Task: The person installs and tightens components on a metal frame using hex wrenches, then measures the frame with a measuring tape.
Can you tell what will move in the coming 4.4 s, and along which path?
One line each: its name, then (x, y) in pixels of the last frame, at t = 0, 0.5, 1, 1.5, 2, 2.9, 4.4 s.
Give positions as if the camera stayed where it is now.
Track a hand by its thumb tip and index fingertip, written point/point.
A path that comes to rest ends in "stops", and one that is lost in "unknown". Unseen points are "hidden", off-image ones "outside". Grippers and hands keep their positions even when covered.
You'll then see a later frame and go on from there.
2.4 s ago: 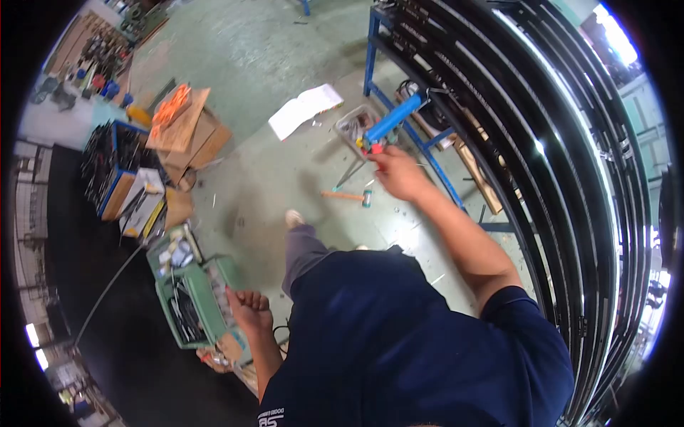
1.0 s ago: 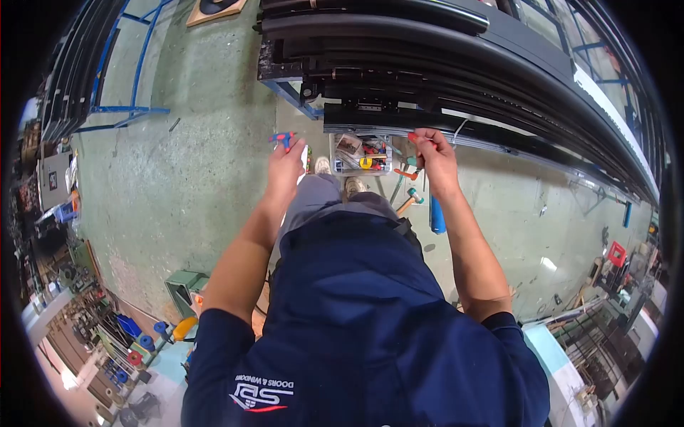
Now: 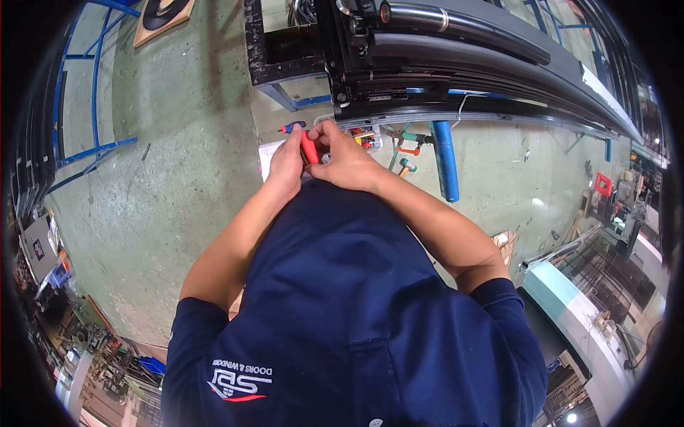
red T-handle hex wrench: (310, 148) (305, 142) (307, 145) (308, 138) (313, 145) (320, 116) (323, 117)
blue and red T-handle hex wrench: (293, 127) (278, 124) (279, 122) (289, 112) (325, 134) (402, 90) (390, 93)
left hand: (297, 124)/(319, 130) (288, 117)/(303, 131) (291, 113)/(307, 137) (298, 123)/(327, 136) (343, 148)/(342, 149) (338, 119)/(324, 128) (350, 123)/(334, 126)
right hand: (312, 169)/(313, 138) (306, 159)/(311, 133) (308, 161)/(303, 124) (316, 151)/(304, 129) (339, 164)/(335, 158) (396, 95)/(402, 90) (396, 100)/(398, 93)

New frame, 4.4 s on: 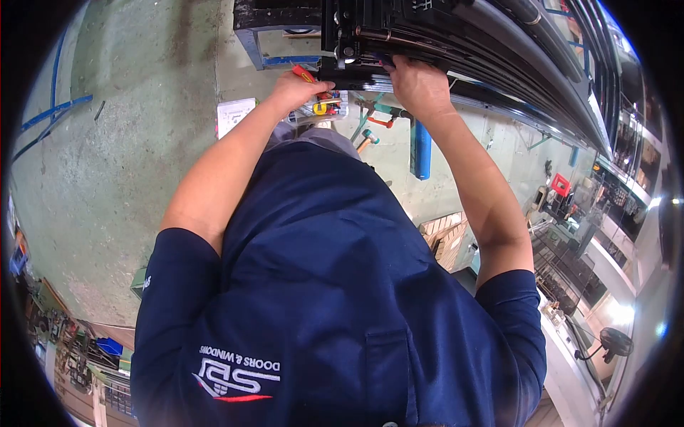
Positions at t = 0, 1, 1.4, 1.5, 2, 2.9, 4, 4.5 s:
blue and red T-handle hex wrench: (387, 61) (395, 67) (389, 75) (391, 76) (391, 64) (395, 65) (379, 64) (411, 71)
right hand: (392, 69)/(396, 63) (396, 78)/(397, 73) (406, 80)/(394, 68) (400, 79)/(391, 65) (391, 67)/(385, 59) (388, 66)/(396, 65) (387, 70)/(379, 58) (405, 76)/(412, 71)

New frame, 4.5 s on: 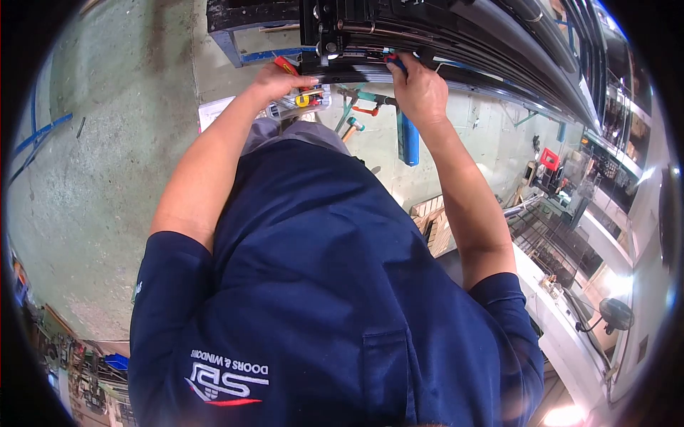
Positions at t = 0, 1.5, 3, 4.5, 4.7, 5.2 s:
red T-handle hex wrench: (285, 66) (263, 96) (315, 92) (282, 77) (284, 78) (281, 85)
blue and red T-handle hex wrench: (394, 60) (314, 100) (327, 119) (288, 117) (291, 117) (285, 123)
left hand: (316, 83)/(298, 82) (265, 70)/(294, 71) (330, 77)/(324, 69) (318, 70)/(297, 80) (316, 73)/(299, 88) (313, 80)/(298, 93)
right hand: (389, 65)/(396, 59) (312, 106)/(312, 108) (385, 74)/(387, 64) (388, 72)/(380, 84) (384, 71)/(373, 79) (385, 78)/(375, 85)

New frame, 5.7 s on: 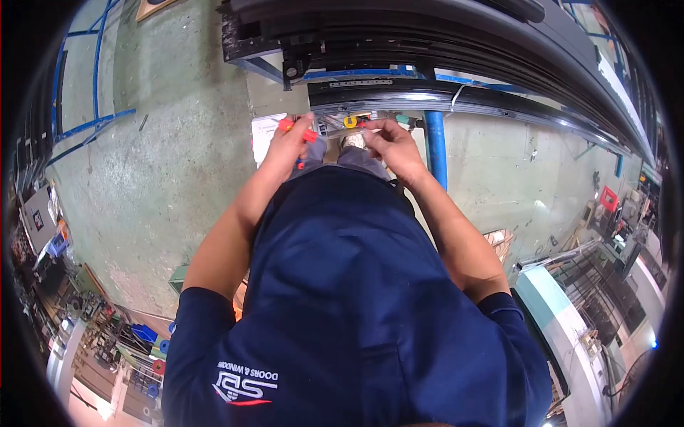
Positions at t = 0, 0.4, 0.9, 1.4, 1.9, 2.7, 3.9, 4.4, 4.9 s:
red T-handle hex wrench: (298, 130) (339, 114) (352, 107) (315, 103) (310, 111) (290, 111) (297, 109) stops
blue and red T-handle hex wrench: (302, 159) (318, 161) (327, 153) (342, 130) (416, 84) (404, 75) (396, 75) (389, 70) (392, 68)
left hand: (308, 113)/(309, 122) (322, 104)/(340, 128) (311, 98)/(346, 116) (309, 86)/(326, 97) (316, 96)/(325, 108) (319, 104)/(309, 102) (324, 106)/(320, 109) stops
right hand: (368, 132)/(368, 128) (345, 121)/(347, 123) (360, 113)/(362, 118) (334, 146)/(348, 128) (409, 89)/(416, 85) (397, 77)/(404, 72) (391, 75)/(399, 70) (407, 87)/(392, 76) (396, 88)/(385, 71)

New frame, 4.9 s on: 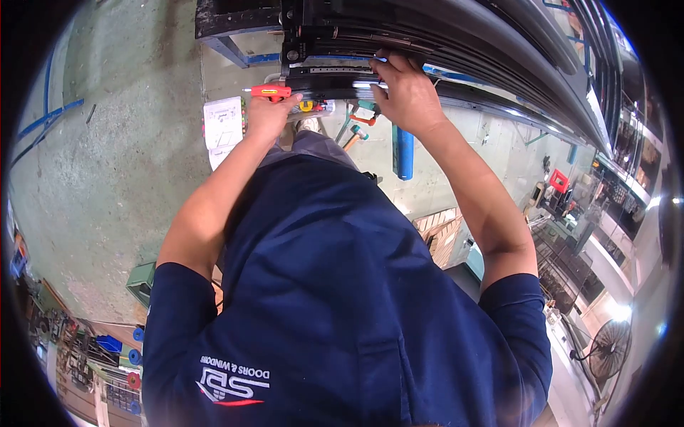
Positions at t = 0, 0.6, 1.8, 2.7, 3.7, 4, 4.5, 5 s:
red T-handle hex wrench: (270, 92) (271, 90) (274, 90) (274, 89) (274, 89) (273, 88) (310, 83) (284, 85)
blue and red T-handle hex wrench: (382, 60) (372, 63) (362, 61) (368, 65) (346, 62) (351, 66) (359, 72) (351, 83)
left hand: (300, 95)/(290, 97) (301, 94)/(288, 89) (300, 99)/(287, 96) (302, 96)/(291, 97) (301, 95)/(290, 97) (299, 100)/(286, 100) (327, 91)/(329, 72) (306, 89)/(295, 73)
right hand: (384, 80)/(374, 62) (389, 82)/(365, 67) (367, 75)/(358, 70) (357, 68)/(357, 61) (361, 70)/(344, 61) (364, 70)/(341, 59) (352, 72)/(346, 63) (359, 77)/(339, 71)

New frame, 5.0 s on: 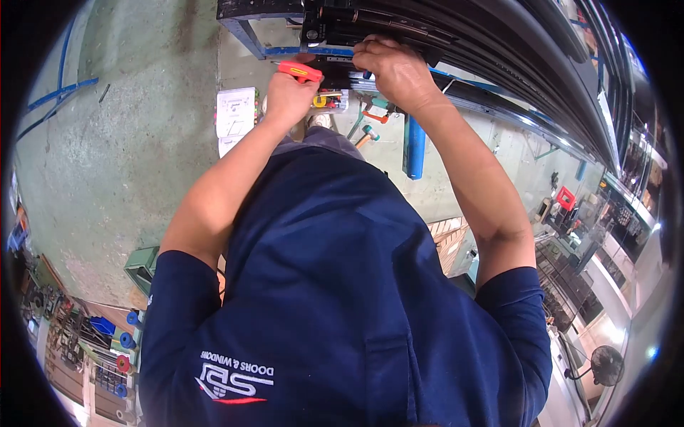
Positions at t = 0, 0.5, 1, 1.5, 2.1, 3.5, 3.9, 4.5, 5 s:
red T-handle hex wrench: (300, 72) (284, 56) (308, 44) (287, 45) (284, 41) (303, 49) (301, 50) (301, 57) (268, 59)
blue and red T-handle hex wrench: (367, 73) (398, 91) hidden hidden hidden hidden hidden hidden hidden
long black metal frame profile: (460, 92) (460, 92) (463, 96) (476, 103) (462, 96) (462, 91) stops
left hand: (321, 77)/(311, 60) (306, 63)/(295, 53) (336, 60)/(323, 57) (308, 53)/(308, 52) (296, 60)/(307, 50) (321, 58)/(308, 51) (314, 59)/(303, 56) (317, 67)/(306, 61) (307, 66)/(294, 75)
right hand: (375, 67)/(355, 60) (384, 88)/(383, 85) (389, 64)/(394, 55) (379, 74)/(371, 77) (362, 85)/(369, 82) (388, 66)/(389, 55) (391, 69)/(384, 61) (393, 69)/(391, 59) (390, 82)/(383, 90)

